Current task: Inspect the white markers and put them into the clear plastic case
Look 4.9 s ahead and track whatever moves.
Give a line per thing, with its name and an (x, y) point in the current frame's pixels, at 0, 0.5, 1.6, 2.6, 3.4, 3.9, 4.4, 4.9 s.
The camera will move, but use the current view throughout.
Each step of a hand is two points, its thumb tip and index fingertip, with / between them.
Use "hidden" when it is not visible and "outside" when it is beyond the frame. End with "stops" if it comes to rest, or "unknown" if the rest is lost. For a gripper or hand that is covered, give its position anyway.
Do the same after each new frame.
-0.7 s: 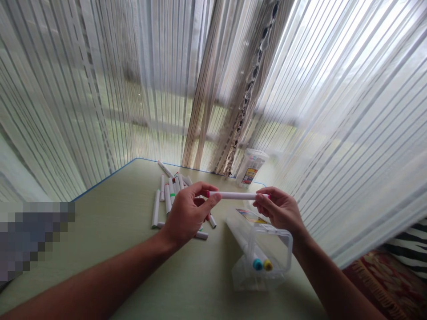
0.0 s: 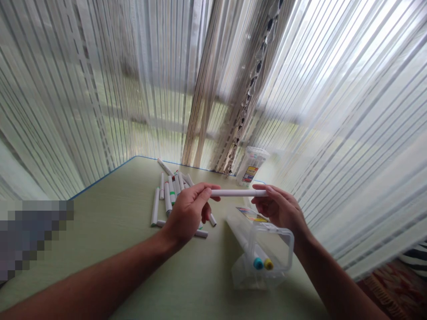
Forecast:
white marker with pink ends: (238, 193) (238, 202) (239, 198) (235, 199) (240, 212) (239, 214) (239, 218) (238, 220)
open clear plastic marker case: (258, 245) (258, 245) (258, 245) (258, 245) (259, 250) (260, 253) (264, 259) (267, 264)
left hand: (214, 190)/(220, 191) (228, 203)/(226, 206) (223, 196)/(225, 201) (226, 202)/(226, 202) (233, 214)/(234, 216) (233, 218)/(234, 219) (236, 223)/(235, 228) (234, 232)/(232, 235)
right hand: (266, 188)/(254, 188) (256, 196)/(253, 197) (256, 195)/(253, 193) (260, 192)/(251, 195) (251, 200)/(245, 208) (250, 202)/(245, 210) stops

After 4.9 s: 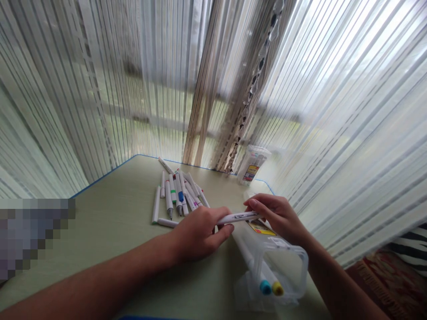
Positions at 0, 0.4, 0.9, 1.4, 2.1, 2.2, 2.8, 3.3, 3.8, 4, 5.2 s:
white marker with pink ends: (239, 217) (239, 219) (239, 219) (240, 222) (239, 222) (239, 222) (239, 222) (238, 223) stops
open clear plastic marker case: (268, 260) (270, 264) (270, 265) (274, 270) (275, 271) (275, 272) (275, 272) (276, 274) (276, 274) (277, 275) (281, 279)
left hand: (234, 229)/(233, 232) (232, 233)/(230, 233) (232, 234)/(230, 234) (230, 237)/(226, 237) (229, 236)/(226, 237) (229, 236)/(226, 237) (230, 237)/(226, 237) (229, 238)/(225, 238) stops

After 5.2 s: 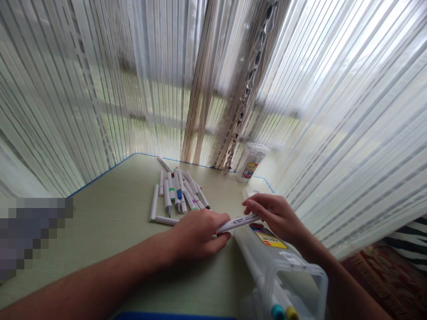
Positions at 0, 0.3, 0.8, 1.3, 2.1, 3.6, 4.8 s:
open clear plastic marker case: (278, 275) (278, 275) (278, 274) (280, 277) (285, 281) stops
left hand: (228, 237)/(222, 238) (227, 237)/(222, 238) (227, 237)/(221, 238) (227, 239)/(222, 241) (231, 250)/(221, 249) (231, 244)/(222, 248) (233, 242)/(223, 248)

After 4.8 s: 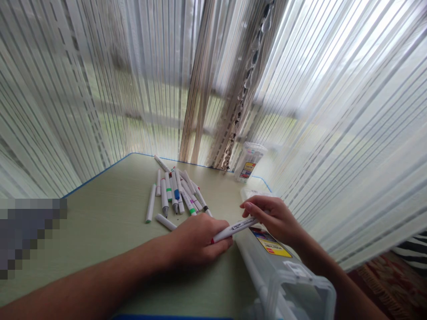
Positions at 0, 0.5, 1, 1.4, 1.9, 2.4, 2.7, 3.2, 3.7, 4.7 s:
white marker with pink ends: (234, 228) (236, 225) (236, 216) (226, 192) (242, 205) (242, 202) (237, 196) (232, 197) (231, 198) (233, 193)
left hand: (231, 243)/(221, 248) (233, 238)/(223, 245) (234, 230)/(224, 242) (227, 209)/(218, 228) (230, 222)/(216, 242) (227, 210)/(218, 224) (221, 197)/(220, 199) (218, 194)/(222, 196) (222, 195)/(223, 197) (211, 184)/(218, 188)
right hand: (245, 205)/(244, 217) (247, 203)/(244, 212) (254, 193)/(250, 203) (284, 187)/(268, 193) (274, 187)/(260, 192) (266, 192)/(263, 197) (257, 197)/(256, 196) (256, 197)/(248, 196) (253, 198)/(248, 200) (260, 194)/(249, 191)

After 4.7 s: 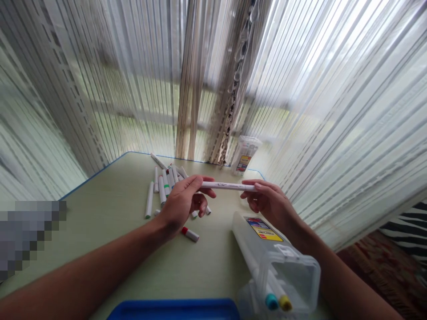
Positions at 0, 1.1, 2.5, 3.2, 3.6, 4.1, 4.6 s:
white marker with pink ends: (228, 186) (230, 187) (229, 195) (228, 187) (230, 190) stops
left hand: (205, 178)/(214, 181) (209, 179)/(216, 182) (222, 197)/(219, 197) (205, 182)/(214, 184) (220, 193)/(218, 189) (217, 186)/(216, 188) (221, 193)/(219, 193)
right hand: (254, 185)/(243, 183) (254, 184)/(244, 183) (247, 195)/(244, 189) (253, 184)/(244, 183) (248, 192)/(245, 186) (253, 185)/(243, 183) (249, 189)/(244, 187)

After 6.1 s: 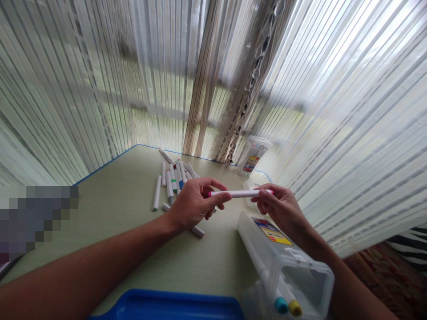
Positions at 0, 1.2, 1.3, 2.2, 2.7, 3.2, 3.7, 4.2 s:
white marker with pink ends: (240, 194) (239, 188) (240, 187) (241, 184) (243, 186) (242, 189) stops
left hand: (234, 197)/(228, 193) (225, 185)/(226, 186) (223, 184)/(226, 185) (218, 179)/(221, 180) (220, 181)/(222, 181) (226, 187)/(226, 186) (227, 188)/(226, 186) (229, 192)/(228, 192)
right hand: (258, 192)/(255, 192) (260, 189)/(254, 186) (262, 188)/(255, 185) (270, 186)/(263, 184) (264, 187)/(258, 184) (260, 191)/(254, 186) stops

